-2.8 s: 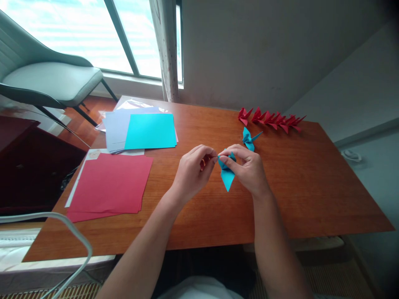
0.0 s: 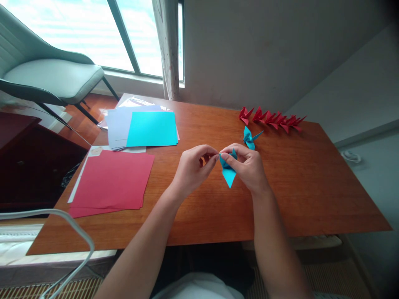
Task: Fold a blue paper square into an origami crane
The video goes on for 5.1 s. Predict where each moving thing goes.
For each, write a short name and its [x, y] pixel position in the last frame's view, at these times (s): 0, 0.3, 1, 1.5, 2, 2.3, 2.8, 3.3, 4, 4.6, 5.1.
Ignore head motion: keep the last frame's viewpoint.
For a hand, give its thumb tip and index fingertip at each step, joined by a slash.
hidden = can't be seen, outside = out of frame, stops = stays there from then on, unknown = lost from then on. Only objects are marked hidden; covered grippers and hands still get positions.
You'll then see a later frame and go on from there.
blue origami crane: [228, 169] [228, 169] [230, 166] [227, 167] [224, 167] [226, 168] [222, 168] [222, 167] stops
right hand: [222, 155]/[221, 158] [222, 155]/[221, 158] [225, 151]/[223, 156] [223, 153]/[221, 155] [222, 154]/[221, 157] [223, 154]/[225, 159] [221, 154]/[222, 158] [222, 153]/[222, 158] [222, 155]/[222, 159] [222, 154]/[221, 157] [223, 149]/[220, 147]

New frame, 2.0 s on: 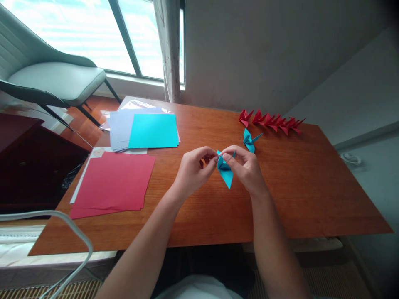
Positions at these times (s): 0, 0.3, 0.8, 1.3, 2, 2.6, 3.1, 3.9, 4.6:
left hand: [218, 159]/[218, 163] [220, 160]/[219, 164] [220, 159]/[219, 163] [218, 158]/[217, 162] [218, 157]/[217, 161] [219, 161]/[219, 163] [216, 162]/[216, 164] [217, 157]/[213, 155] [216, 154]/[212, 156]
right hand: [223, 156]/[221, 159] [224, 155]/[225, 161] [221, 156]/[222, 160] [223, 155]/[222, 160] [223, 157]/[223, 161] [222, 156]/[221, 159] [223, 151]/[221, 149] stops

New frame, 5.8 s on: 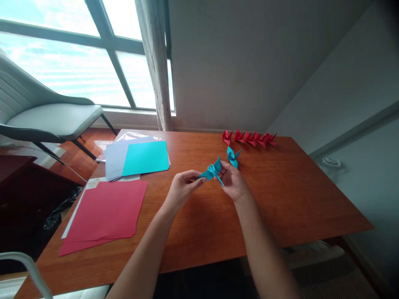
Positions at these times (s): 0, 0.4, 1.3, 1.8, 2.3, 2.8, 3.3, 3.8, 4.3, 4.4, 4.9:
blue origami crane: [213, 171] [210, 168] [203, 177] [201, 177] [198, 174] [199, 176] [213, 179] [212, 180] [201, 168] [203, 170] [211, 172]
left hand: [208, 180]/[205, 182] [200, 174]/[197, 174] [192, 167]/[190, 171] [192, 169]/[191, 164] [187, 167]/[186, 163] [188, 168]/[186, 164] [204, 175]/[204, 183] [211, 185]/[208, 190] [203, 173]/[201, 178] [205, 174]/[203, 179] [212, 181]/[211, 186]
right hand: [220, 162]/[221, 165] [220, 160]/[221, 163] [212, 166]/[214, 169] [214, 167]/[213, 164] [214, 167]/[214, 162] [214, 168]/[215, 164] [221, 162]/[222, 162] [224, 160]/[225, 159] [211, 171]/[210, 168] [211, 170]/[210, 169] [222, 164]/[219, 164]

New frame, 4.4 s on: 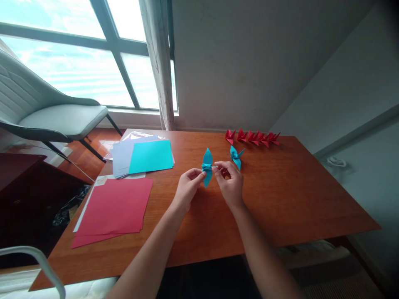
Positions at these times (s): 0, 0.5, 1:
blue origami crane: [207, 168] [215, 170] [258, 154]
left hand: [209, 172]/[207, 176] [216, 179]/[215, 184] [215, 182]/[216, 186]
right hand: [215, 168]/[214, 166] [225, 162]/[223, 162] [270, 149]/[269, 149]

